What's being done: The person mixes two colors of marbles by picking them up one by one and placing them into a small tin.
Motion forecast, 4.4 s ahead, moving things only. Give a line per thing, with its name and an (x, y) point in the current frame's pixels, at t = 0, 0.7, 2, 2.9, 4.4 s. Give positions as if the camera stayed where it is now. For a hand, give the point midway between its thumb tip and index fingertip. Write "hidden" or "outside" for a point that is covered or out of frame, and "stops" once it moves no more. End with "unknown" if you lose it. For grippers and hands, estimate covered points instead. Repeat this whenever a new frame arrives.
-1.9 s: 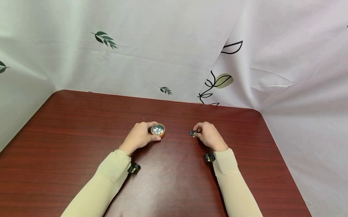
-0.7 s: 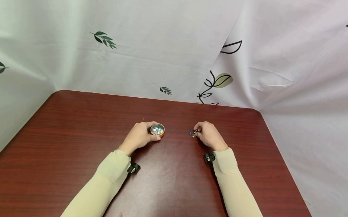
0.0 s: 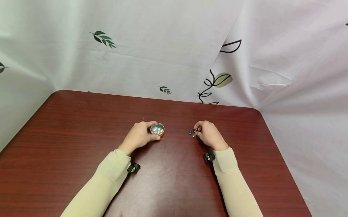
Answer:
clear glass marble: (195, 130) (195, 130) (195, 126) (185, 123) (162, 126)
right hand: (194, 133) (194, 132) (194, 128) (183, 124) (158, 128)

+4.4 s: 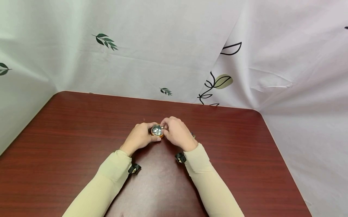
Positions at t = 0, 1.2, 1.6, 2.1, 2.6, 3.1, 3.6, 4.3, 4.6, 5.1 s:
right hand: (159, 129) (154, 130) (156, 129) (161, 130) (164, 131) (169, 131) (174, 132) (180, 134) (182, 135) (186, 137)

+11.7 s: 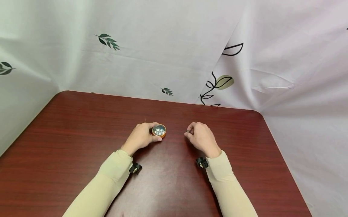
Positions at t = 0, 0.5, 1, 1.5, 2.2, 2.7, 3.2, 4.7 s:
clear glass marble: (186, 132) (182, 131) (176, 130) (171, 129) (163, 129) (160, 130) (160, 130) hidden
right hand: (184, 135) (179, 133) (173, 132) (167, 131) (160, 132) (156, 132) (155, 132) (163, 128)

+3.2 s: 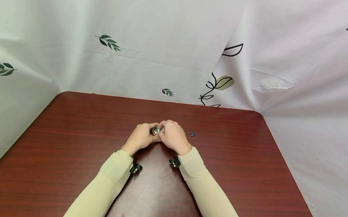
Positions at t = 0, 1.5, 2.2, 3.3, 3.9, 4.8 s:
right hand: (155, 132) (163, 128) (170, 128) (186, 129) (190, 131) (191, 134)

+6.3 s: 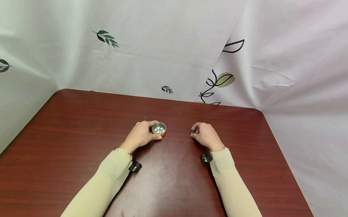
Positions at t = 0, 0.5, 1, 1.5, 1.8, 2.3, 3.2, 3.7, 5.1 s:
blue glass marble: (192, 131) (192, 131) (192, 131) (193, 130) (193, 130) (192, 129) (191, 127) (185, 126) (168, 126)
right hand: (190, 134) (189, 134) (190, 134) (190, 133) (190, 133) (189, 132) (188, 130) (183, 129) (164, 129)

